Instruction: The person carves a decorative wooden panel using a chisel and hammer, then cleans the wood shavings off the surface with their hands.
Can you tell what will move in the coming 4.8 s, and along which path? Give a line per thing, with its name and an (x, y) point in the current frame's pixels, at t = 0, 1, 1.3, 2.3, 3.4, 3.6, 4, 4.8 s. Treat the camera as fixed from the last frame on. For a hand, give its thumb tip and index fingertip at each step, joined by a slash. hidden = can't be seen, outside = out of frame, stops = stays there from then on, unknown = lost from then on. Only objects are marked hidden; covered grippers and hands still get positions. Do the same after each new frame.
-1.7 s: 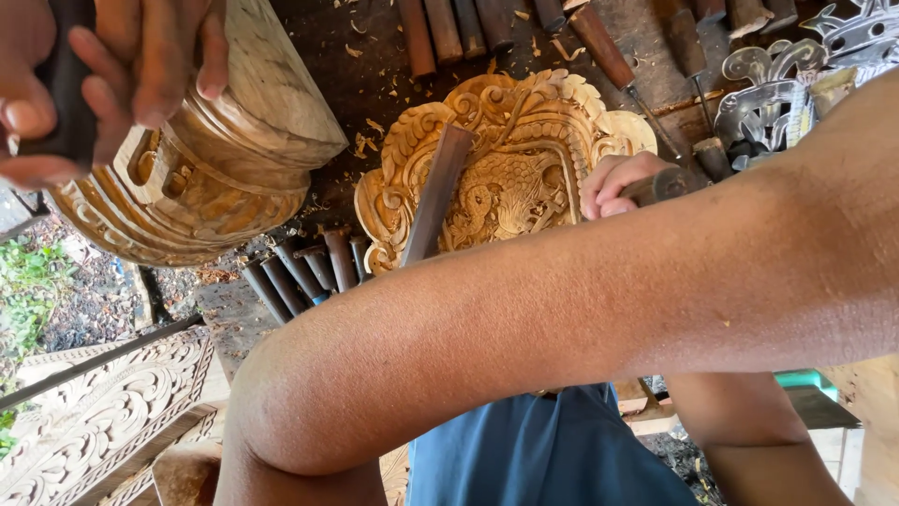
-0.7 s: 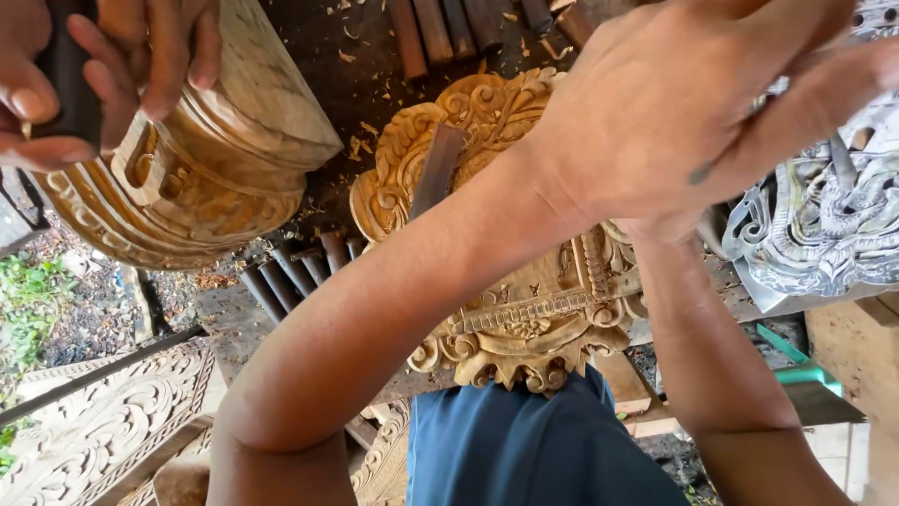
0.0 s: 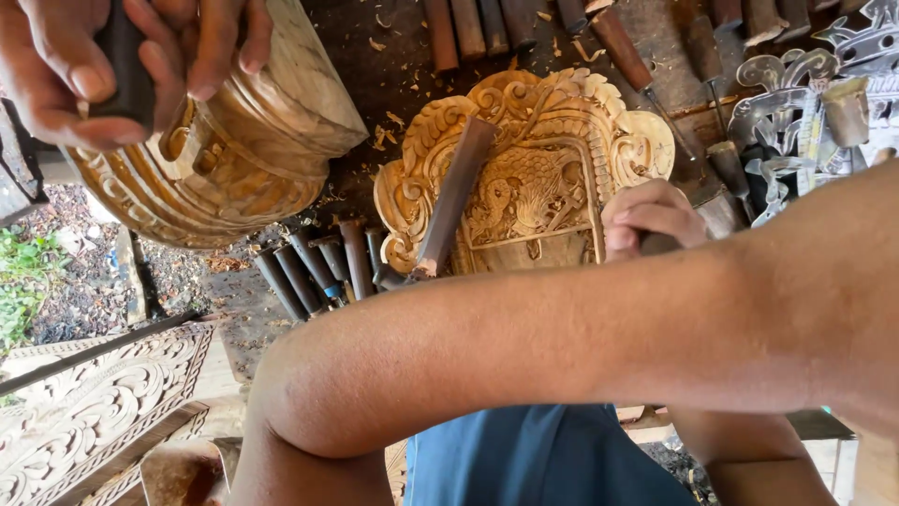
carving chisel with olive-brown wooden handle: (655, 243) (632, 110) (662, 140) (628, 95) (566, 105) (566, 109) (562, 114) hidden
left hand: (873, 291)/(861, 243) (402, 313)/(399, 293) (494, 222)/(491, 187) (550, 170)/(560, 170) (549, 328)/(531, 317) (549, 325)/(529, 313) (549, 322)/(529, 310) outside/(853, 91)
right hand: (606, 220)/(620, 215) (682, 69)/(609, 96) (721, 124)/(651, 135) (670, 25)/(616, 39) (570, 58)/(535, 81) (573, 71)/(538, 89) (564, 78)/(530, 95) (683, 215)/(663, 191)

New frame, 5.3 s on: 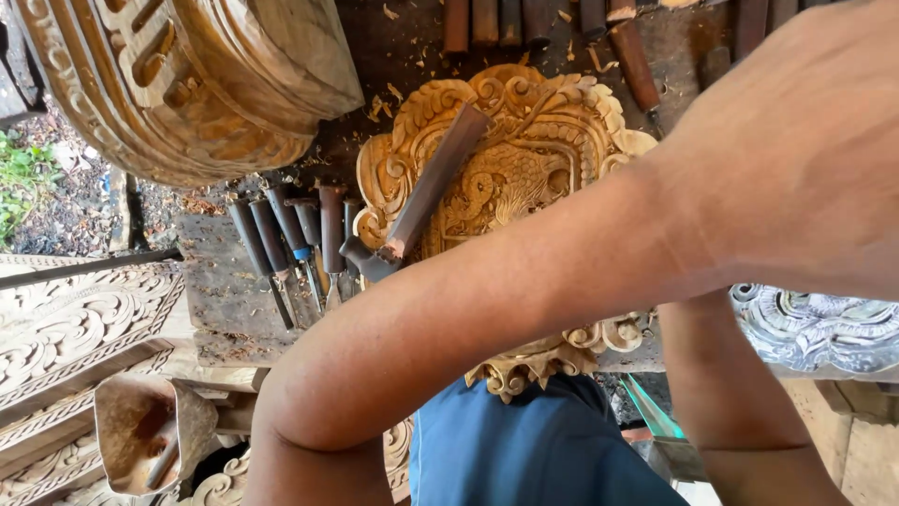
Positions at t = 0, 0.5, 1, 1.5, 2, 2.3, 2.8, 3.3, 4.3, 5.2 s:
carving chisel with olive-brown wooden handle: hidden (593, 205) (636, 186) (682, 165) (655, 204) (623, 161) (579, 102) (539, 117) (492, 213) (691, 156)
left hand: outside outside/(854, 208) (887, 310)/(825, 273) (660, 109)/(674, 110) outside (867, 65)/(827, 58) (494, 296)/(493, 285) (502, 295)/(493, 281) (303, 195)/(365, 149) (546, 293)/(548, 286)
right hand: (633, 206)/(631, 184) (618, 213)/(632, 189) (649, 216)/(660, 200) (628, 144)/(619, 141) (661, 213)/(629, 213) (697, 135)/(659, 142) (608, 51)/(568, 49) (548, 93)/(512, 85) (499, 219)/(473, 219) (725, 159)/(669, 148)

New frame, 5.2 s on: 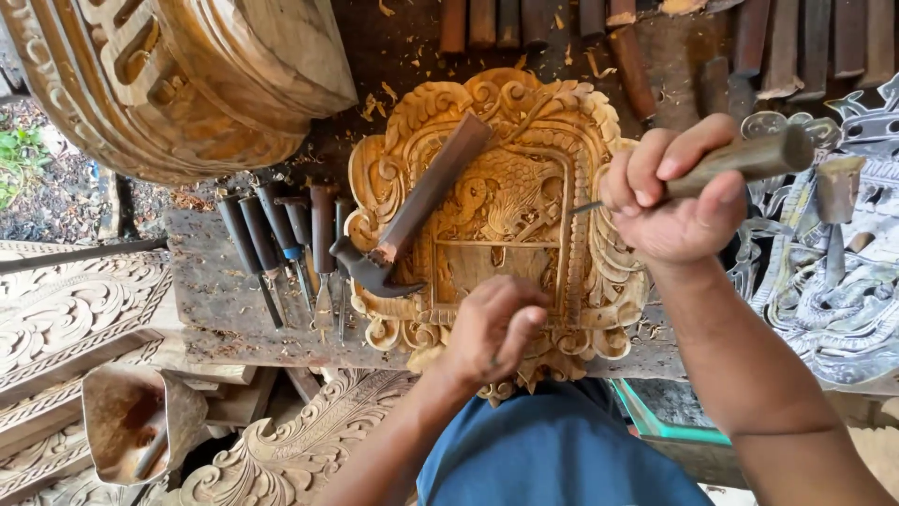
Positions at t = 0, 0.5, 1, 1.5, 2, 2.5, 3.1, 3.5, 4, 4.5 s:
carving chisel with olive-brown wooden handle: (691, 180) (708, 181) (699, 198) (673, 204) (671, 205) (668, 216) (674, 221) (611, 129) (558, 139) (531, 164)
left hand: (540, 308)/(543, 299) (554, 277)/(546, 258) (516, 286)/(509, 276) stops
right hand: (726, 186)/(669, 169) (763, 179)/(694, 177) (740, 213)/(675, 194) (712, 223)/(657, 206) (704, 226)/(650, 211) (696, 240)/(647, 219) (698, 241)/(655, 218) (657, 103)/(590, 98) (568, 128)/(521, 135) (536, 155)/(511, 179)

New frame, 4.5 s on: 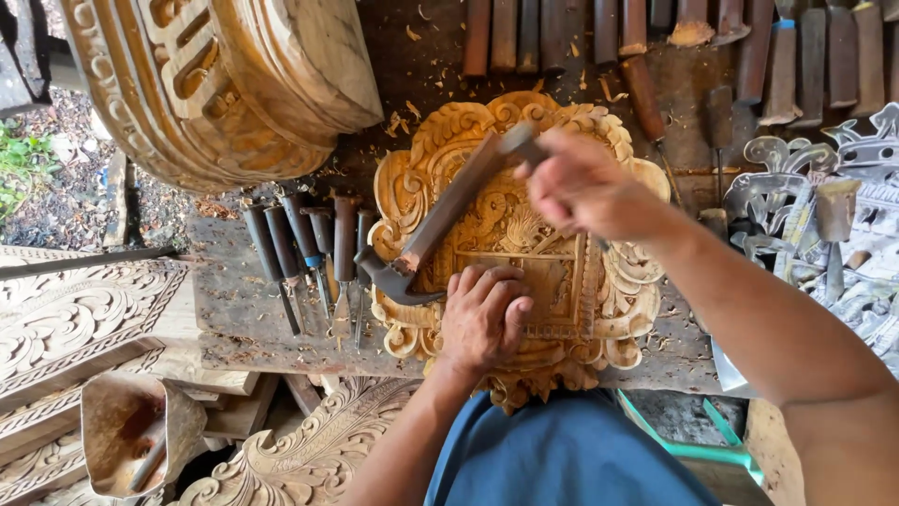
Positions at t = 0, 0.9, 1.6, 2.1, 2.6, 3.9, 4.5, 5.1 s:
carving chisel with olive-brown wooden handle: (551, 180) hidden (690, 213) (652, 166) (573, 174) hidden (608, 170) (588, 164)
left hand: (527, 296)/(524, 288) outside (563, 212)/(578, 198) (504, 311)/(515, 310) (516, 321)/(516, 315) outside/(836, 284) (484, 248)/(514, 256) (490, 317)/(488, 307)
right hand: (558, 171)/(530, 193) (696, 259)/(654, 235) (714, 232)/(665, 212) (702, 153)/(633, 149) (584, 142)/(550, 150) (690, 279)/(646, 255) (642, 130)/(591, 132) (607, 145)/(566, 142)

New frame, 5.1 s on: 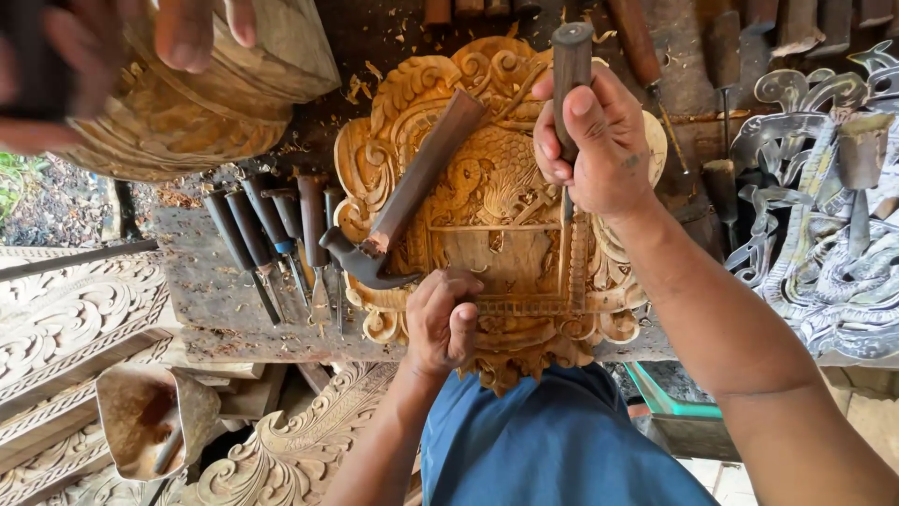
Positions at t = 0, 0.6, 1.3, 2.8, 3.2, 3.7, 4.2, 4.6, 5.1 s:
carving chisel with olive-brown wooden handle: (569, 124) (524, 144) (685, 179) (633, 387) (599, 377) (593, 365) (591, 367) (589, 362) (585, 345)
left hand: (473, 301)/(474, 288) (473, 302)/(473, 288) (469, 303)/(472, 289) (620, 398)/(653, 374) (596, 387)/(646, 361) (602, 385)/(641, 358) (604, 380)/(633, 358) (613, 375)/(632, 353) (619, 370)/(634, 345)
right hand: (587, 100)/(543, 100) (519, 133)/(488, 142) (717, 178)/(663, 183) (660, 427)/(661, 387) (600, 407)/(598, 367) (587, 400)/(586, 367) (583, 397)/(583, 372) (583, 388)/(578, 371) (576, 379)/(574, 365)

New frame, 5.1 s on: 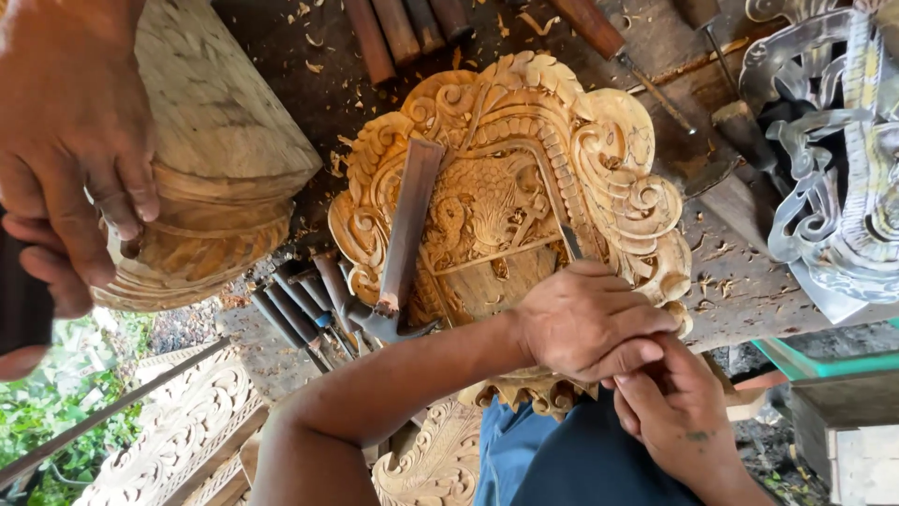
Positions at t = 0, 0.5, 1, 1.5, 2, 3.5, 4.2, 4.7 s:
carving chisel with olive-brown wooden handle: (620, 337) (624, 345) (616, 330) (617, 341) (620, 324) (617, 291) (620, 280) (626, 268)
left hand: (657, 359)/(670, 324) (656, 367)/(674, 326) (655, 363)/(671, 324) (631, 354)/(650, 315) (638, 323)/(641, 301) (645, 285)/(646, 270) (648, 268)/(647, 252) (649, 249)/(649, 238)
right hand: (626, 375)/(620, 359) (634, 376)/(625, 360) (622, 366)/(612, 347) (632, 372)/(632, 332) (636, 356)/(630, 313) (625, 322)/(613, 295) (632, 314)/(622, 278) (636, 298)/(621, 258)

